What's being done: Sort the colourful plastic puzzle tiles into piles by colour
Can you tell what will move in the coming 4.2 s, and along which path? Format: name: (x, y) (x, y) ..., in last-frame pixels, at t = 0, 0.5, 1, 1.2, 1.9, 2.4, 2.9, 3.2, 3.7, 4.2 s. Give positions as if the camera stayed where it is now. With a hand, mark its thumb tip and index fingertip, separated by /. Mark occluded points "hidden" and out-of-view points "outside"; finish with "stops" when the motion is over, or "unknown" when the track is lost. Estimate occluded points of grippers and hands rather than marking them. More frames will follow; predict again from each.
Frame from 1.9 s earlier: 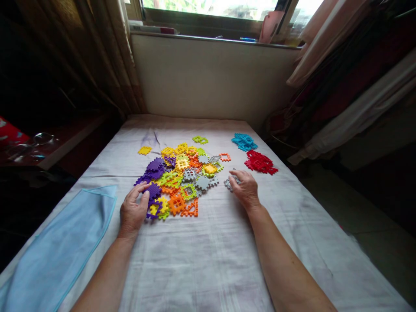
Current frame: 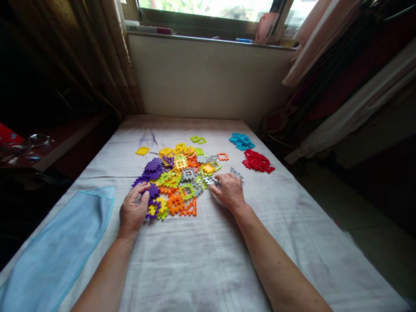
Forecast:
grey solid square tile: (219, 182) (233, 177) (233, 177) (233, 177) (233, 177) (233, 177) hidden hidden hidden hidden
grey four-hole window tile: (188, 174) (188, 174) (188, 174) (188, 174) (188, 174) (188, 174) (188, 174) (188, 175) (230, 172) (243, 175)
grey lattice tile: hidden (199, 185) (199, 185) (199, 185) (200, 188) (237, 185) hidden hidden hidden hidden
right hand: (211, 184)/(214, 179) (245, 177)/(249, 173) (246, 181)/(247, 177) (224, 179)/(222, 178) (200, 194)/(200, 193) (244, 190)/(241, 189) (208, 185)/(205, 181) (193, 180)/(188, 169) (222, 172)/(223, 166) (236, 173)/(239, 172)

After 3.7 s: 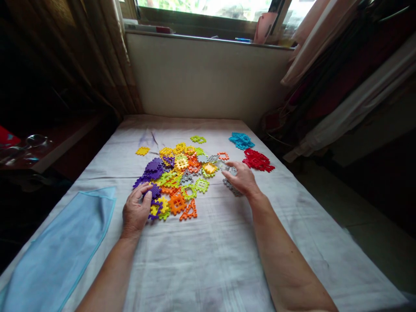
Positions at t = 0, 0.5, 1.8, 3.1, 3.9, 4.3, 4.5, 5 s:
grey four-hole window tile: (231, 171) (244, 174) hidden hidden hidden hidden hidden hidden
grey solid square tile: hidden hidden (186, 181) (186, 181) (185, 179) (227, 174) (239, 177) hidden
left hand: (149, 192)/(152, 188) (149, 192)/(152, 188) (157, 194)/(160, 190) stops
right hand: (224, 171)/(225, 165) (237, 172)/(240, 171) (213, 175)/(211, 175) (231, 175)/(230, 173) (193, 177)/(192, 177) (233, 170)/(234, 172) (246, 173)/(245, 176) (230, 160)/(229, 157)

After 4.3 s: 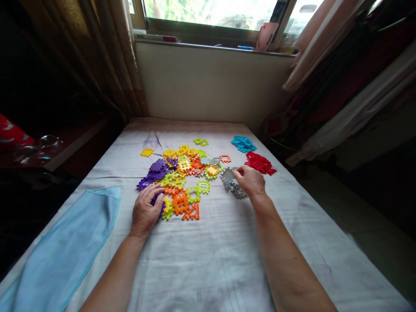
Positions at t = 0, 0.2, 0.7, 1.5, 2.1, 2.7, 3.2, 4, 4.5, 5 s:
grey solid square tile: (229, 176) (240, 180) hidden hidden hidden hidden hidden hidden hidden hidden
grey four-hole window tile: (215, 161) (215, 161) (215, 161) (253, 164) (257, 186) hidden hidden hidden hidden hidden
small lime green tile: hidden hidden (238, 170) (238, 170) (238, 170) (237, 167) (226, 162) hidden hidden hidden
grey solid square tile: hidden hidden hidden hidden hidden hidden hidden (190, 181) (181, 185) (196, 178)
yellow solid square tile: (212, 171) (212, 171) (212, 171) (212, 171) (212, 171) (212, 171) (212, 171) (197, 189) (194, 202) (194, 202)
lime green frame tile: (192, 195) (192, 195) (192, 195) (192, 195) (192, 195) (192, 195) (192, 195) (185, 199) (183, 221) (183, 221)
orange four-hole window tile: (180, 204) (180, 204) (180, 204) (180, 204) (180, 204) (180, 204) (180, 204) (177, 210) (172, 226) (172, 226)
orange triangle tile: (192, 212) (192, 212) (192, 212) (192, 212) (192, 212) (192, 212) (192, 212) (192, 213) (193, 228) (193, 228)
right hand: (235, 172)/(236, 175) (247, 176)/(247, 178) (232, 162)/(231, 160) (255, 169)/(254, 168) (258, 187)/(259, 189) (237, 172)/(239, 172) (231, 163)/(229, 164) (188, 190)/(197, 186) (190, 182)/(191, 185) (205, 174)/(205, 176)

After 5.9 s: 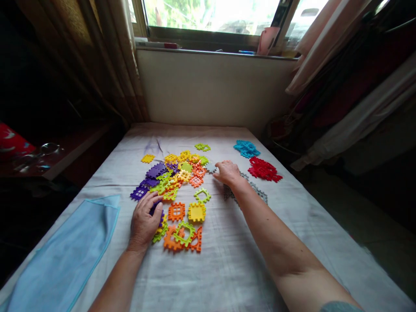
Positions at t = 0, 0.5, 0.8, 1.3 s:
grey toothed tile: (211, 168) (210, 169) (210, 168) (246, 181)
right hand: (215, 174)/(216, 169) (215, 173)/(215, 169) (210, 173)/(211, 169) (243, 184)/(243, 177)

